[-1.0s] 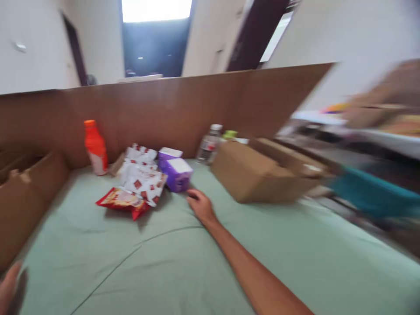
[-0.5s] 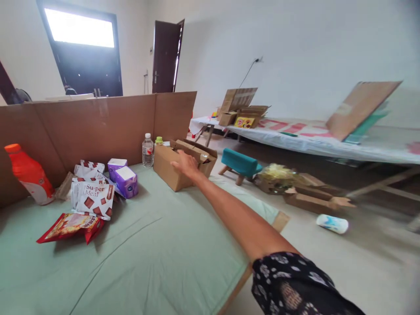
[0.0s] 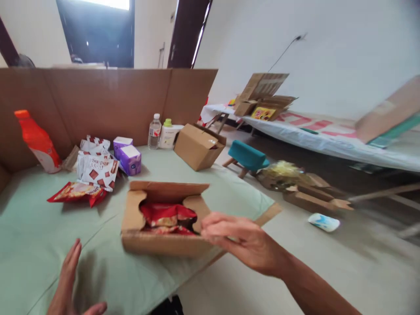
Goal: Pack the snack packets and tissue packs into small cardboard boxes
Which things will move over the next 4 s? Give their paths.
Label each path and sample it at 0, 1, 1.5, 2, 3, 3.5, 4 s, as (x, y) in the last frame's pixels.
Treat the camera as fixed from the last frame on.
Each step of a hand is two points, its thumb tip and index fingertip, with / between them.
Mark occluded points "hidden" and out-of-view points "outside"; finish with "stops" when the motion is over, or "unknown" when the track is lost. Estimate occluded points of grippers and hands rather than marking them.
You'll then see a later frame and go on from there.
small cardboard box: (165, 220) (122, 277) (105, 292) (87, 309) outside outside outside
red snack packet: (167, 213) (179, 196) (113, 206) stops
red snack packet: (167, 230) (167, 230) (167, 230) (93, 306) (133, 185) stops
right hand: (207, 233)/(200, 240) (166, 226)/(160, 237) (118, 199)/(113, 199) (98, 290)/(106, 305) (148, 212)/(145, 210) (168, 172)/(163, 166) (197, 148)/(197, 146)

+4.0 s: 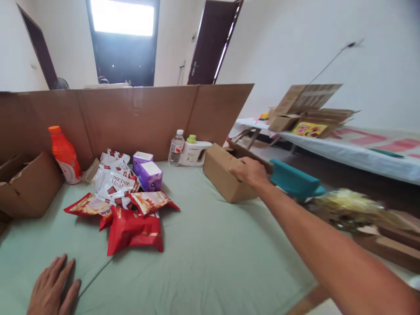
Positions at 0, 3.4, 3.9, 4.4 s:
small cardboard box with tape: (233, 172) hidden (68, 284) outside
red snack packet: (135, 231) (127, 235) (169, 256) (185, 262)
right hand: (230, 168)/(230, 165) (148, 238)/(134, 223) (179, 246)/(175, 225) (207, 268)/(202, 251)

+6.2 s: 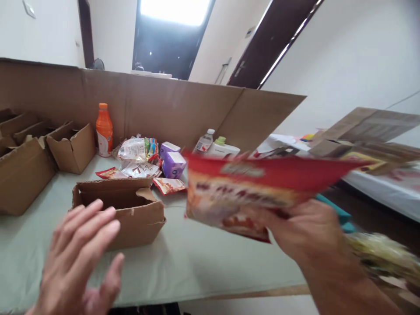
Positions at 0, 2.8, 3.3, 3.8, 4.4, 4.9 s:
small cardboard box with tape: (121, 210) (121, 225) (114, 227) (118, 230) (116, 223) (116, 228)
red snack packet: (253, 192) (126, 233) stops
white Super Meal packet: (139, 170) (183, 169) (171, 189) (115, 207) (114, 223) (114, 223)
white Super Meal packet: hidden (177, 134) (163, 172) (161, 186) (171, 197) (161, 197)
left hand: (103, 244)/(113, 219) (94, 238)/(97, 256) (88, 244)/(98, 256) (85, 252)/(95, 264) (83, 246)/(97, 246) (83, 253)/(99, 246)
right hand: (231, 203)/(229, 194) (190, 166)/(196, 169) (179, 178)/(174, 180) (141, 220)/(130, 217) (167, 184)/(163, 180) (164, 201)/(162, 203)

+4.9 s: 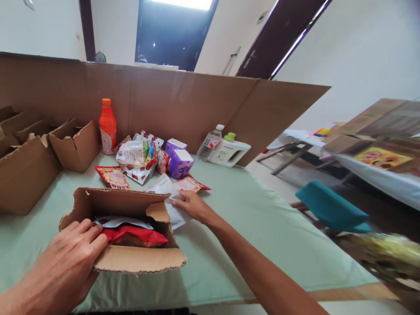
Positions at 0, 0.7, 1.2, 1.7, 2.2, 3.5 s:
small cardboard box with tape: (123, 229) (116, 240) (116, 231) (131, 226) (129, 204) (260, 249)
white Super Meal packet: (169, 197) (118, 217) (116, 218) (132, 218) hidden hidden
left hand: (90, 256)/(106, 248) (94, 256)/(103, 258) (91, 256)/(108, 249) unknown
right hand: (172, 201)/(170, 202) (143, 222)/(133, 226) (140, 223)/(131, 227) (142, 185)/(137, 187) (159, 246)/(150, 213) (283, 290)/(279, 253)

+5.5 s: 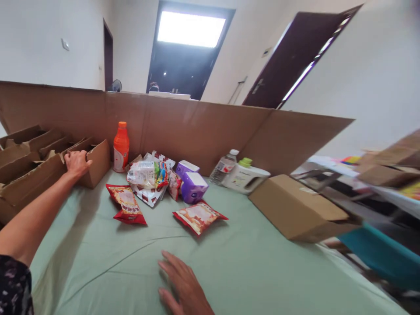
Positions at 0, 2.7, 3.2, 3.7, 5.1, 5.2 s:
small cardboard box: (91, 163) (133, 224) stops
clear snack bag with colourful print: (147, 173) (231, 171) outside (229, 313) (133, 208) (132, 207)
left hand: (96, 159)/(91, 153) (104, 254)/(112, 226) outside/(199, 272) outside/(182, 260) (102, 230)/(111, 230) (102, 231)/(110, 230)
right hand: (164, 290)/(153, 262) (272, 120)/(273, 134) (290, 250)/(263, 252) outside (149, 196)/(146, 203) (145, 200)/(140, 209)

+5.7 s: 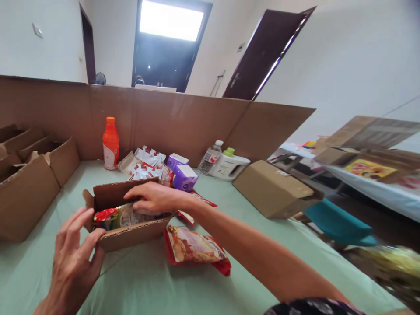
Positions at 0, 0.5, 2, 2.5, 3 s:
small cardboard box: (128, 217) (132, 214) (106, 236) (127, 304) outside
left hand: (95, 235)/(103, 232) (103, 231)/(106, 229) (68, 240)/(79, 224) unknown
right hand: (137, 204)/(128, 202) (162, 213)/(154, 200) (131, 258)/(113, 218) outside outside

